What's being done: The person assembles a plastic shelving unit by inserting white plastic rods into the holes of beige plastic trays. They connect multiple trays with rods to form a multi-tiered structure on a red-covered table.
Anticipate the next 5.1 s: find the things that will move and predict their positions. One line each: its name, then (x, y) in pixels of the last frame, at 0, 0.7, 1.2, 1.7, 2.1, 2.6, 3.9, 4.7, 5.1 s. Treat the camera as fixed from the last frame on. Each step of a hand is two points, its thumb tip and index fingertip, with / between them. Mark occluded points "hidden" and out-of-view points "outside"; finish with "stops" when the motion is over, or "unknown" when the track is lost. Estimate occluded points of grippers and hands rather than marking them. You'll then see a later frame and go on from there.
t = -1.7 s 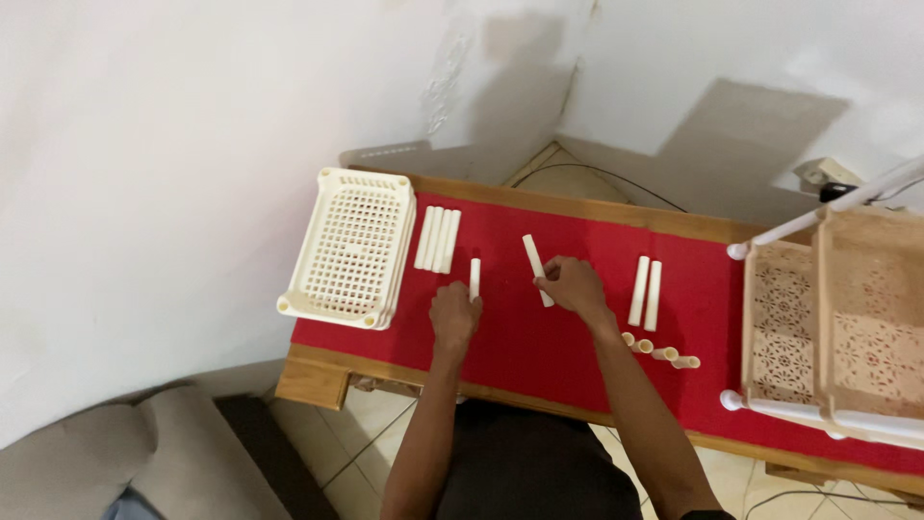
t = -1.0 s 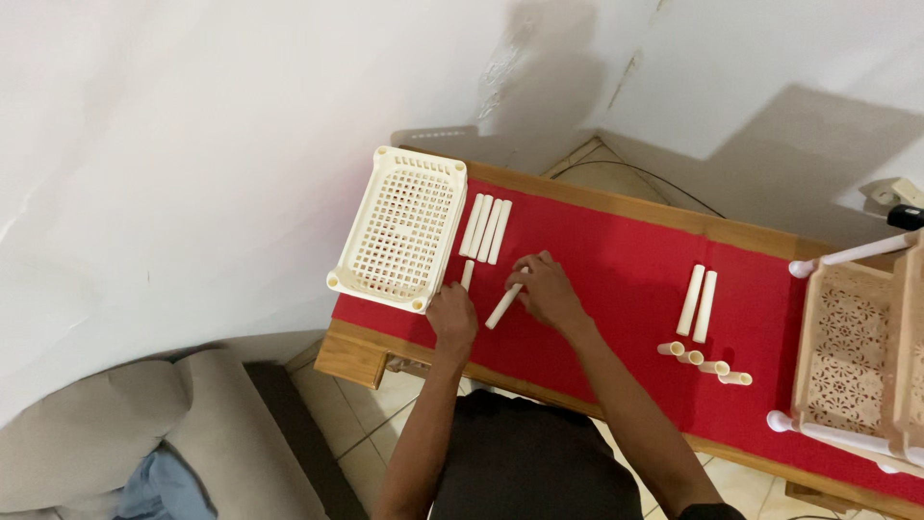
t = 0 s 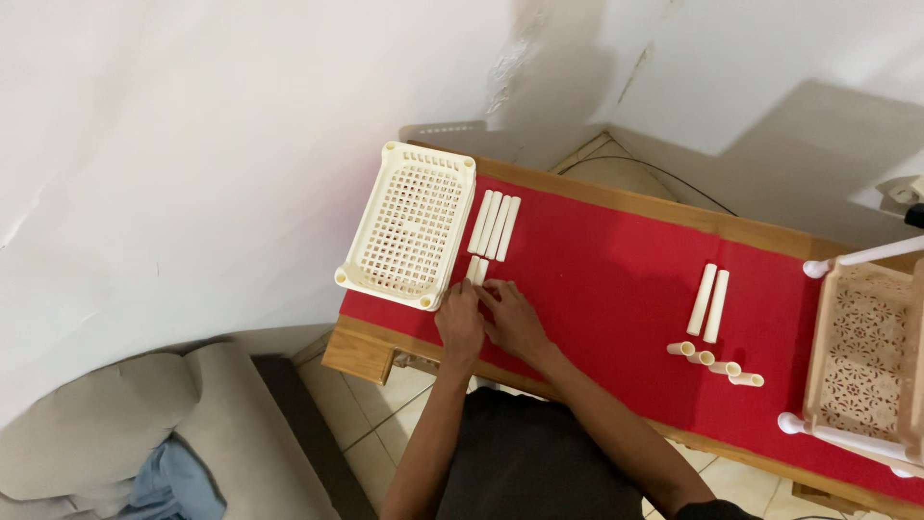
long white plastic rod: (702, 299) (702, 299) (702, 299) (702, 299) (702, 292) (698, 289) (556, 281) (499, 288) (497, 283)
long white plastic rod: (716, 306) (716, 306) (716, 306) (716, 306) (718, 298) (711, 293) (565, 288) (510, 302) (505, 294)
left hand: (473, 307)/(468, 281) (477, 306)/(470, 279) (543, 271)/(540, 262) (689, 287)/(685, 283) (707, 298)/(690, 293) (697, 290)/(692, 287) (559, 281)/(549, 279) (496, 300)/(489, 284) (493, 295)/(482, 268)
right hand: (481, 322)/(475, 286) (479, 316)/(479, 281) (556, 280)/(559, 259) (726, 295)/(742, 292) (707, 301)/(725, 305) (703, 297)/(714, 301) (564, 287)/(575, 275) (513, 300)/(522, 288) (508, 292)/(517, 283)

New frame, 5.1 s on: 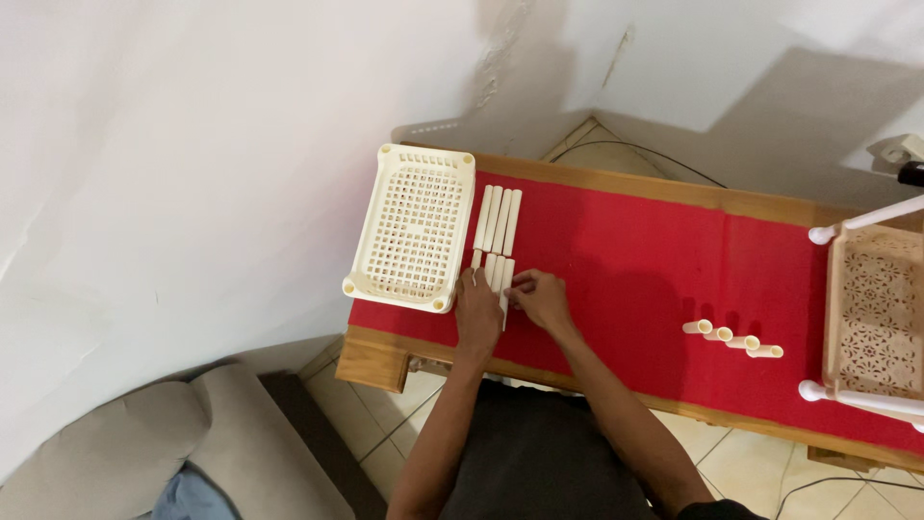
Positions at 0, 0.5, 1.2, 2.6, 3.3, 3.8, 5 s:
long white plastic rod: (489, 269) (485, 265) (478, 288) stops
short cream plastic tube: (697, 326) (697, 326) (697, 326) (697, 326) (695, 323) (673, 300) (542, 293)
short cream plastic tube: (718, 334) (718, 334) (718, 334) (718, 334) (721, 332) (701, 303) (576, 283)
left hand: (493, 294)/(481, 268) (496, 291)/(483, 271) (502, 297)/(485, 269) (691, 334)/(690, 304) (699, 336)/(697, 315) (684, 313)/(670, 299) (554, 300)/(534, 294)
right hand: (508, 290)/(516, 281) (504, 288)/(511, 279) (511, 284)/(520, 275) (778, 334)/(794, 310) (728, 347)/(726, 326) (710, 312)/(706, 289) (574, 281)/(579, 263)

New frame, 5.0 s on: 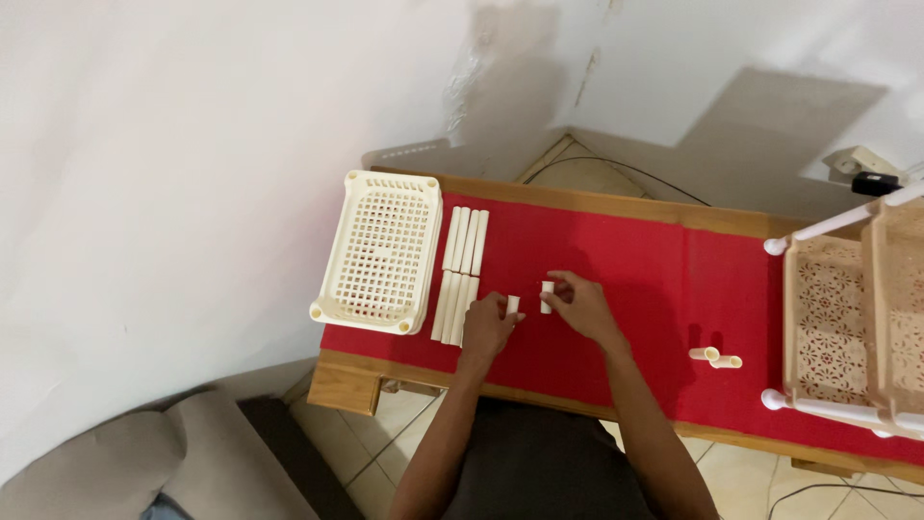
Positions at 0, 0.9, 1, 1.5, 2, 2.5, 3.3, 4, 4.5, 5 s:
short cream plastic tube: (513, 308) (484, 317) (484, 318) (482, 316) (480, 316) (480, 314) (483, 313) (485, 328) stops
short cream plastic tube: (547, 296) (487, 295) (486, 296) (483, 294) (481, 294) (479, 293) (486, 289) (487, 297) stops
short cream plastic tube: (703, 354) (703, 354) (703, 354) (703, 354) (703, 354) (703, 354) (703, 354) (703, 354) (722, 349) (682, 325)
short cream plastic tube: (726, 363) (726, 363) (726, 363) (726, 363) (726, 363) (726, 363) (726, 363) (726, 363) (726, 363) (693, 321)
left hand: (524, 314)/(505, 308) (489, 327)/(478, 325) (491, 329)/(478, 325) (488, 327)/(474, 318) (485, 323)/(472, 316) (482, 321)/(472, 314) (498, 316)/(485, 309) (677, 346)/(676, 322) (714, 363)/(722, 335) (681, 335)/(677, 319)
right hand: (543, 295)/(549, 276) (483, 292)/(494, 281) (482, 294)/(493, 282) (483, 294)/(490, 281) (486, 291)/(488, 277) (479, 289)/(483, 275) (498, 289)/(501, 274) (709, 327)/(724, 307) (742, 377)/(757, 344) (693, 330)/(700, 311)

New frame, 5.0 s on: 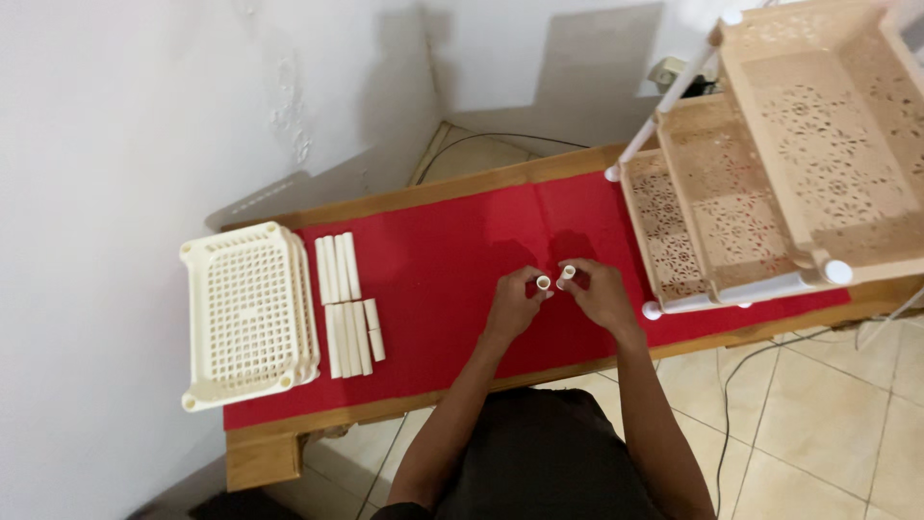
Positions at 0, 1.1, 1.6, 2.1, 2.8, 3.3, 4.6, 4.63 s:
short cream plastic tube: (543, 285) (319, 317) (316, 313) (317, 310) (330, 300) (365, 282) (363, 245) (364, 245)
short cream plastic tube: (566, 274) (391, 270) (372, 268) (371, 274) (368, 278) stops
left hand: (551, 292)/(544, 278) (348, 308)/(336, 301) (343, 309)/(331, 302) (344, 307)/(332, 298) (355, 298)/(341, 290) (373, 284)/(365, 274) (370, 262)/(361, 262) (370, 262)/(361, 262)
right hand: (562, 284)/(563, 265) (382, 273)/(392, 255) (372, 277)/(360, 269) (383, 283)/(362, 280) (379, 281)/(362, 273) (382, 280)/(388, 269) (375, 238)/(385, 231) (375, 238)/(385, 231)

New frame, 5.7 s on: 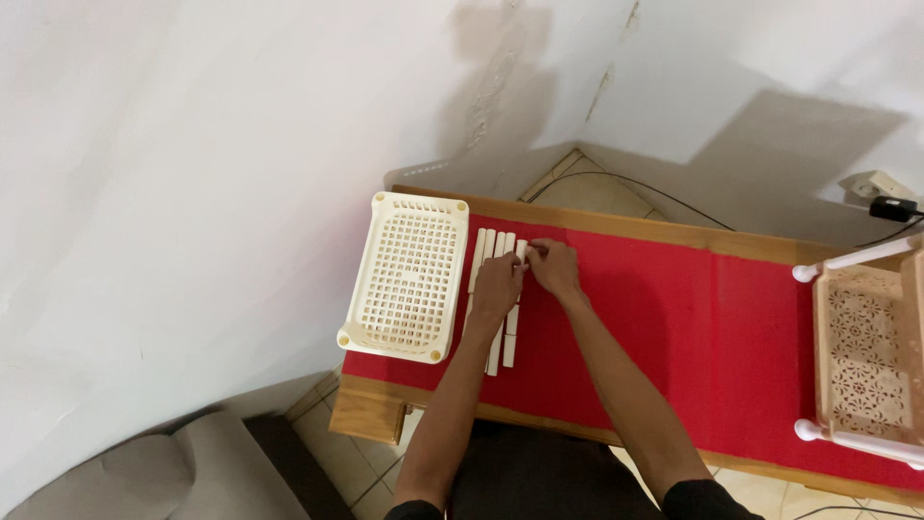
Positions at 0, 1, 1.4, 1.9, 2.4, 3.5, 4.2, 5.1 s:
beige three-tier plastic shelf: (876, 355) (876, 355) (876, 355) (876, 355) (876, 355) (876, 355) outside (776, 302)
left hand: (524, 263)/(519, 265) (641, 284)/(633, 264) (685, 290)/(676, 270) (742, 293)/(732, 275) (808, 317)/(795, 298) outside outside (758, 327)/(724, 274)
right hand: (528, 248)/(533, 242) (668, 301)/(683, 269) (722, 312)/(741, 281) (792, 319)/(811, 283) (837, 343)/(856, 309) outside outside outside/(921, 339)

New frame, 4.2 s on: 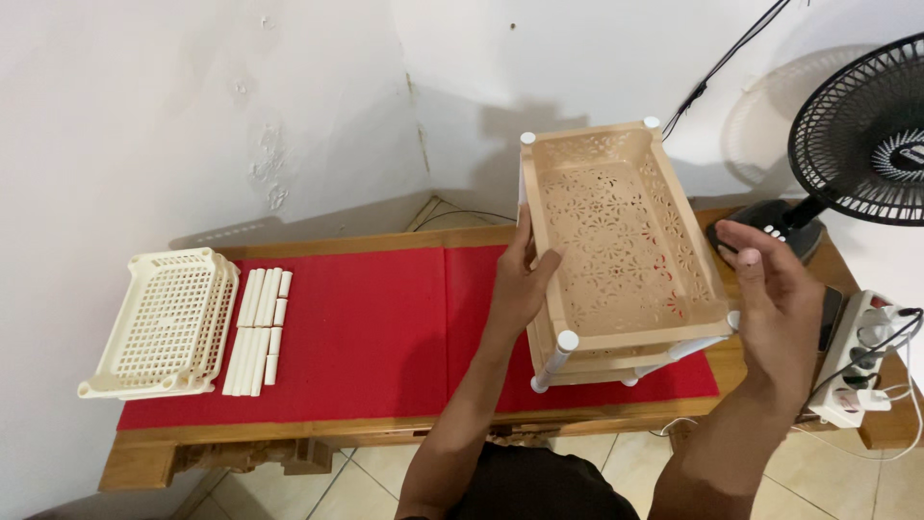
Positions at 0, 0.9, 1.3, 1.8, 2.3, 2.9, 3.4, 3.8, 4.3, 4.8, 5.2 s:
beige three-tier plastic shelf: (612, 260) (501, 266) (474, 279) (465, 284) (474, 286) (497, 279) (528, 274) (544, 274) (521, 264) stops
left hand: (558, 250)/(527, 202) (394, 276)/(380, 244) (363, 297)/(354, 269) (362, 313)/(367, 280) (364, 301)/(387, 285) (412, 294)/(410, 279) (443, 278)/(447, 270) (469, 283)/(460, 274) (423, 265)/(425, 251) (456, 354)/(461, 338) (469, 349)/(463, 342)
right hand: (749, 244)/(732, 227) (596, 282)/(600, 268) (563, 281)/(571, 261) (539, 281)/(556, 254) (543, 275)/(562, 247) (564, 264)/(580, 238) (606, 259)/(614, 235) (626, 259)/(633, 238) (589, 249)/(600, 225) (468, 347)/(468, 347) (476, 343)/(492, 351)

